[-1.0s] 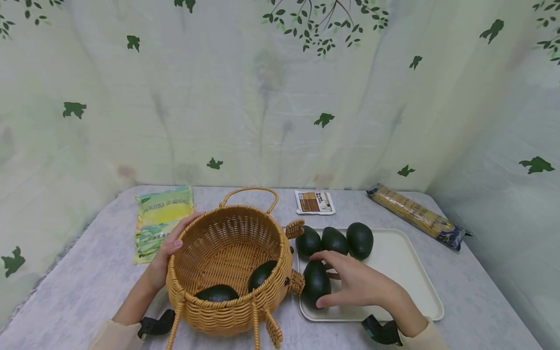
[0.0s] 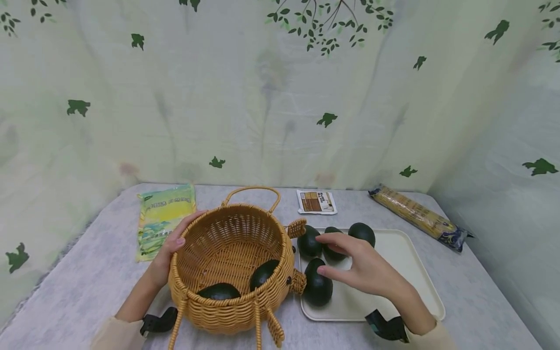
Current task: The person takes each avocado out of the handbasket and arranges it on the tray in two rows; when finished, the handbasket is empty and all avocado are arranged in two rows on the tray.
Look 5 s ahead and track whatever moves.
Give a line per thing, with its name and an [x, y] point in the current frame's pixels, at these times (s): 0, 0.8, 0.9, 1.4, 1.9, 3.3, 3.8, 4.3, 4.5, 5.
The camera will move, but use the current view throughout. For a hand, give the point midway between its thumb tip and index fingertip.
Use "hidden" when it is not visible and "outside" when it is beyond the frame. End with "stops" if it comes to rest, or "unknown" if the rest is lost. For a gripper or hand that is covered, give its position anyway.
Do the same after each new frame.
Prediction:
right hand: [309, 255] [271, 237] [266, 236] [245, 238] [229, 233] [201, 259] [198, 272] [208, 284] [211, 286] [204, 290]

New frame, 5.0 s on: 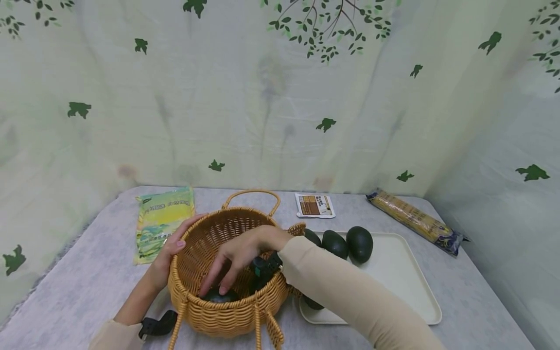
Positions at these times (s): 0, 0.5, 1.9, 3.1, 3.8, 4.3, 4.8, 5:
dark green avocado: [219, 296] [221, 294] [225, 287] [220, 268] [212, 252] [220, 248] [229, 248] [231, 249]
right hand: [204, 292] [203, 290] [205, 281] [205, 265] [196, 248] [205, 239] [212, 239] [217, 239]

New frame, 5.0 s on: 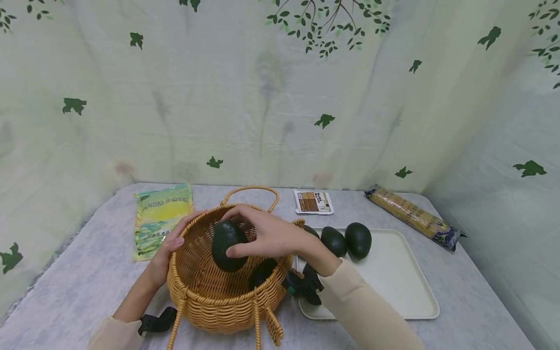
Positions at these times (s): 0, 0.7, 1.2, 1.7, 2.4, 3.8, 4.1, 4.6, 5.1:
dark green avocado: [229, 246] [244, 240] [260, 239] [283, 242] [313, 247] [339, 266] [342, 270] [344, 279] [342, 280]
right hand: [216, 236] [232, 227] [249, 223] [273, 227] [305, 232] [329, 253] [331, 256] [329, 264] [329, 267]

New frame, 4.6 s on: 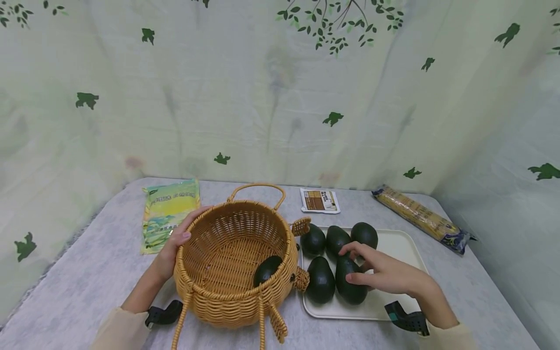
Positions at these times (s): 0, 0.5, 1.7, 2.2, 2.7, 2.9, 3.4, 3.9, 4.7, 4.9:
right hand: [335, 263] [334, 266] [326, 228] [293, 217] [264, 223] [256, 226] [240, 231] [232, 241] [232, 254] [231, 252]

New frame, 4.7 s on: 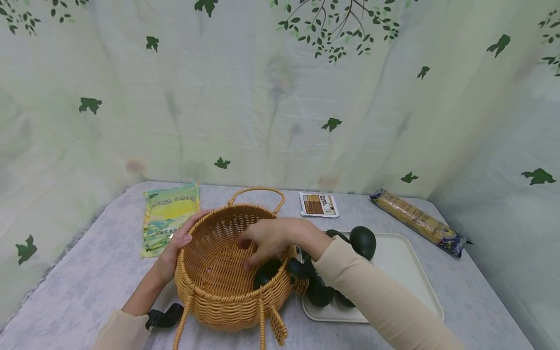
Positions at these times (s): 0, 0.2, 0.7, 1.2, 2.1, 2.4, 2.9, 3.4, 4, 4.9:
dark green avocado: [267, 274] [267, 274] [267, 274] [267, 274] [267, 274] [267, 274] [258, 281] [257, 279] [252, 280] [237, 271]
right hand: [233, 257] [232, 255] [232, 250] [225, 260] [224, 267] [221, 265] [227, 272] [234, 278] [231, 280] [220, 269]

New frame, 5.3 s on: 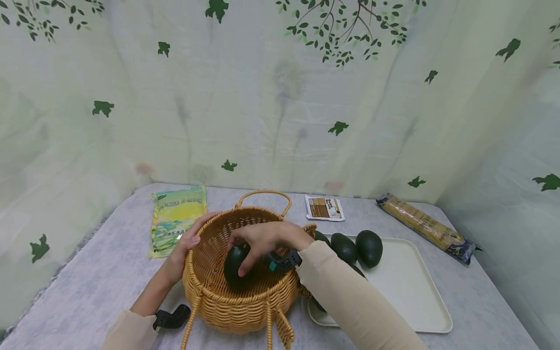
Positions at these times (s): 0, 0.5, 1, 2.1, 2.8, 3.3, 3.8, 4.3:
dark green avocado: [239, 268] [235, 253] [240, 246] [265, 238] [311, 239] [341, 249] [369, 258] [387, 269]
right hand: [226, 262] [215, 248] [219, 239] [250, 224] [302, 227] [334, 235] [358, 245] [374, 252]

